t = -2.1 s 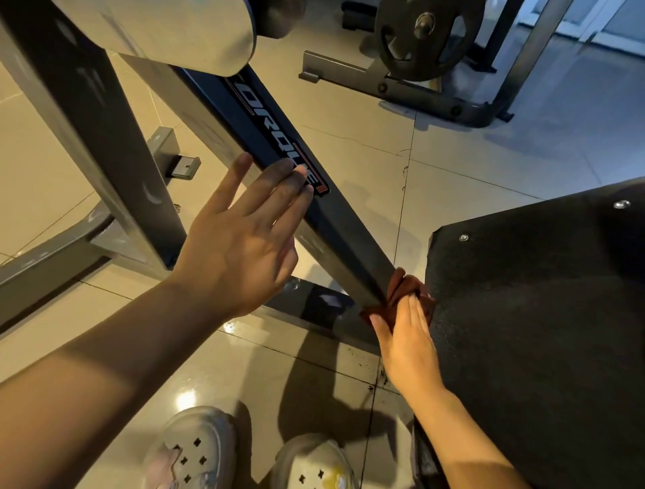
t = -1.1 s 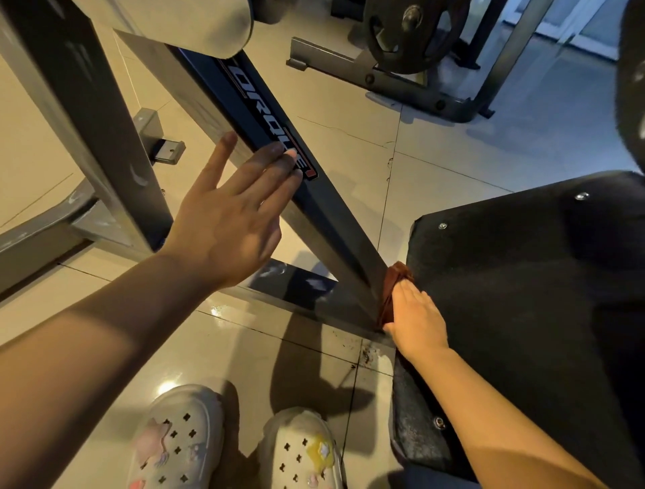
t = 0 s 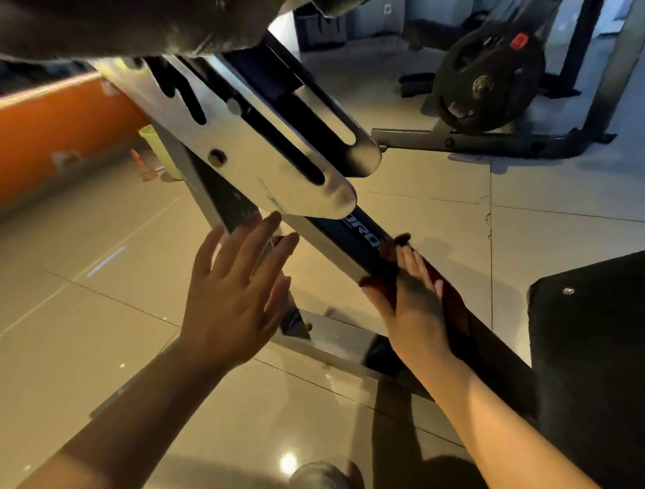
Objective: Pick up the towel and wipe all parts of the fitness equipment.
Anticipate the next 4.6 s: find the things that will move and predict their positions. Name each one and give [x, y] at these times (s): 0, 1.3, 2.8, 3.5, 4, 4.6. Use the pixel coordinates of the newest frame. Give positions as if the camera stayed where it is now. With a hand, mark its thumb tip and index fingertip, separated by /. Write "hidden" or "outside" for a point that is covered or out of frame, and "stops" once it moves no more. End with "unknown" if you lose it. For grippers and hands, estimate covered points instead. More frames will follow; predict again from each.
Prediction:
dark red-brown towel: [415, 280] [441, 306] [389, 254] [506, 364] [491, 354] [424, 304]
left hand: [287, 270]/[288, 228] [296, 228]/[316, 168] [347, 234]/[339, 168] [360, 308]/[373, 254] [379, 313]/[382, 263] [376, 299]/[381, 257]
right hand: [362, 282]/[390, 246] [399, 305]/[417, 267] [306, 228]/[335, 184] [443, 350]/[471, 321] [438, 352]/[473, 316] [380, 309]/[405, 261]

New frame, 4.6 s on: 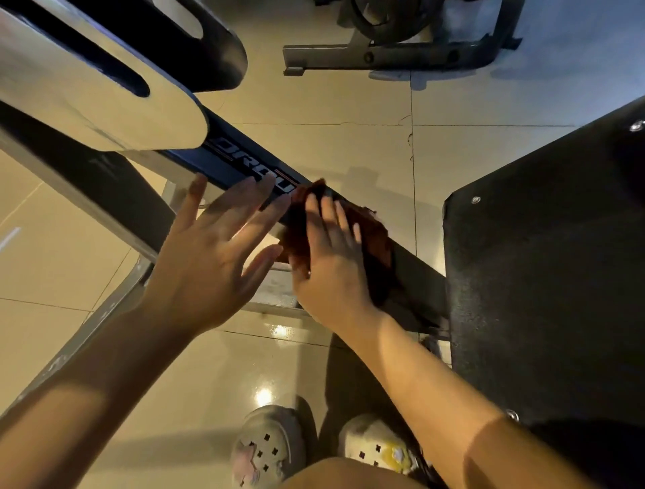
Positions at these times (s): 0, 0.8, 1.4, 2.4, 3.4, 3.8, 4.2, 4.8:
dark red-brown towel: [338, 237] [353, 245] [344, 229] hidden hidden hidden outside outside
left hand: [277, 242]/[277, 192] [227, 266]/[242, 233] [121, 206]/[123, 176] unknown
right hand: [291, 251]/[311, 193] [312, 257]/[331, 213] [324, 259]/[328, 221] unknown

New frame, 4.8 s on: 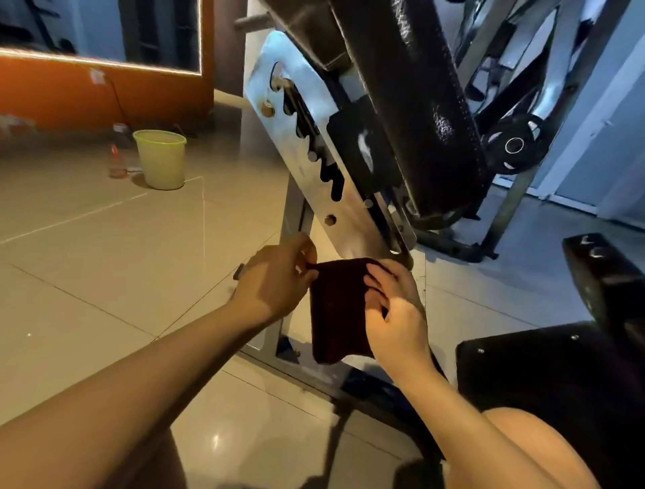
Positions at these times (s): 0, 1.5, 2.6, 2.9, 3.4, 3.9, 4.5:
dark red-brown towel: [343, 308] [382, 284] [384, 267] [365, 264] [389, 280] [414, 292] [482, 434]
left hand: [319, 269]/[314, 259] [330, 262]/[334, 219] [318, 256]/[332, 220] [320, 256]/[331, 222] [314, 255]/[322, 237] [409, 276]/[409, 271] [516, 366]/[575, 375]
right hand: [369, 292]/[362, 263] [384, 308]/[365, 277] [384, 280]/[363, 260] [364, 282]/[342, 252] [379, 298]/[364, 286] [412, 301]/[404, 270] [488, 386]/[480, 364]

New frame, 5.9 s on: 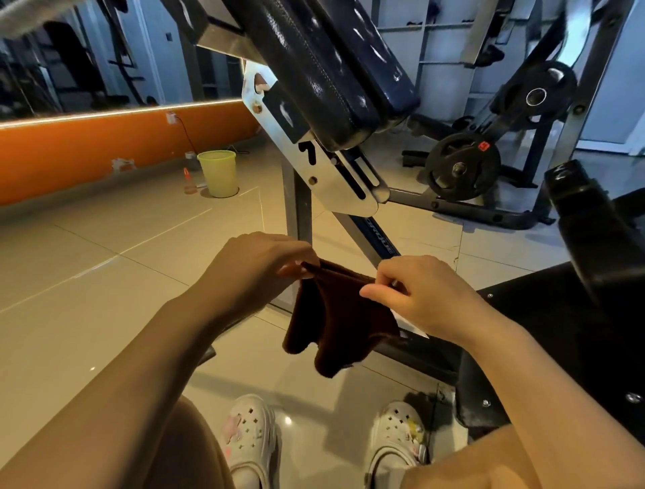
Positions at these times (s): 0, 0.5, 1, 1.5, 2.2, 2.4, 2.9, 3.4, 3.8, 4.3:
dark red-brown towel: [341, 315] [348, 248] [392, 140] [355, 67] [341, 45] [342, 36] [359, 58] [307, 21] [346, 58] outside
left hand: [305, 279]/[315, 268] [335, 185]/[328, 178] [373, 92]/[363, 95] [245, 12]/outside [244, 22]/outside [241, 23]/outside [346, 62]/[278, 5] [348, 74]/[276, 31] [354, 73]/[272, 26] unknown
right hand: [358, 288]/[375, 300] [390, 187]/[383, 186] [432, 83]/[422, 83] [346, 72]/[347, 34] [343, 63]/[333, 40] [343, 31]/[318, 25] [356, 70]/[341, 50] outside [343, 67]/[331, 34] outside

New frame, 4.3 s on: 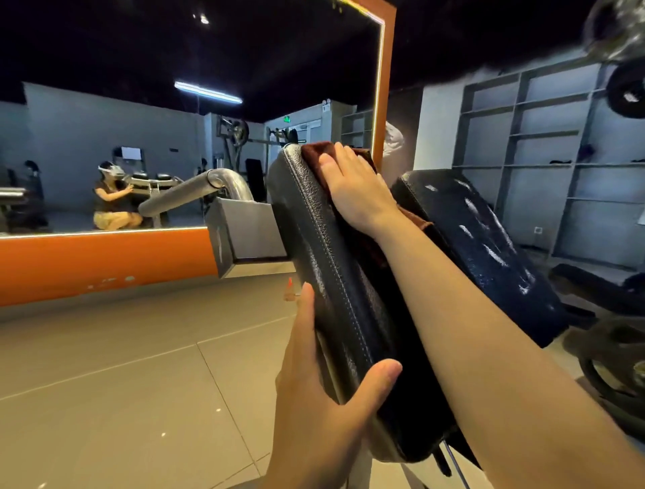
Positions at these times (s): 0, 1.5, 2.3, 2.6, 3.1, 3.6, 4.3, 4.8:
dark red-brown towel: [353, 192] [383, 236] [367, 201] [372, 255] [334, 190] [378, 244] [385, 262] [378, 224]
right hand: [323, 155]/[333, 144] [354, 217]/[346, 183] [344, 164]/[337, 169] [340, 246]/[336, 199] [306, 159]/[307, 134] [344, 220]/[347, 185] [357, 247]/[353, 204] [355, 205]/[356, 181]

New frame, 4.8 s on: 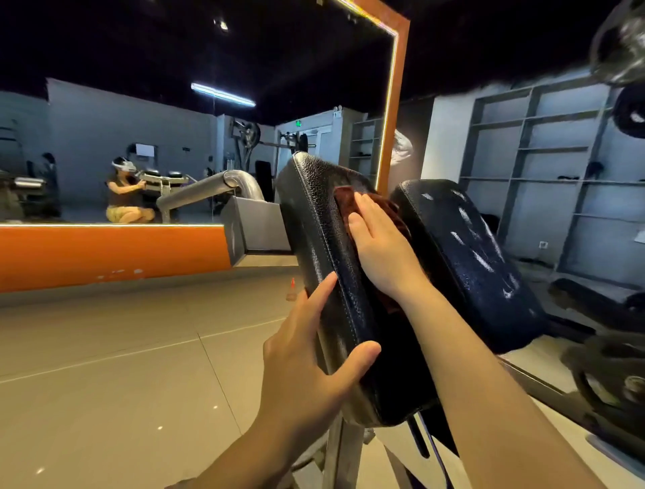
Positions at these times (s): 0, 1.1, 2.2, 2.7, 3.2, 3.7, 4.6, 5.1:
dark red-brown towel: [373, 227] [394, 309] [359, 240] [388, 287] [361, 203] [387, 328] [434, 380] [407, 378]
left hand: [395, 351]/[349, 267] [386, 366]/[325, 271] [383, 381]/[306, 272] [382, 379]/[306, 266] [378, 380]/[304, 270] [364, 359]/[317, 279] [376, 336]/[370, 328] [384, 334]/[361, 337]
right hand: [352, 209]/[355, 188] [362, 306]/[358, 260] [331, 228]/[336, 189] [361, 286]/[366, 241] [344, 180]/[358, 161] [378, 325]/[371, 279] [451, 281]/[432, 272] [388, 280]/[386, 280]

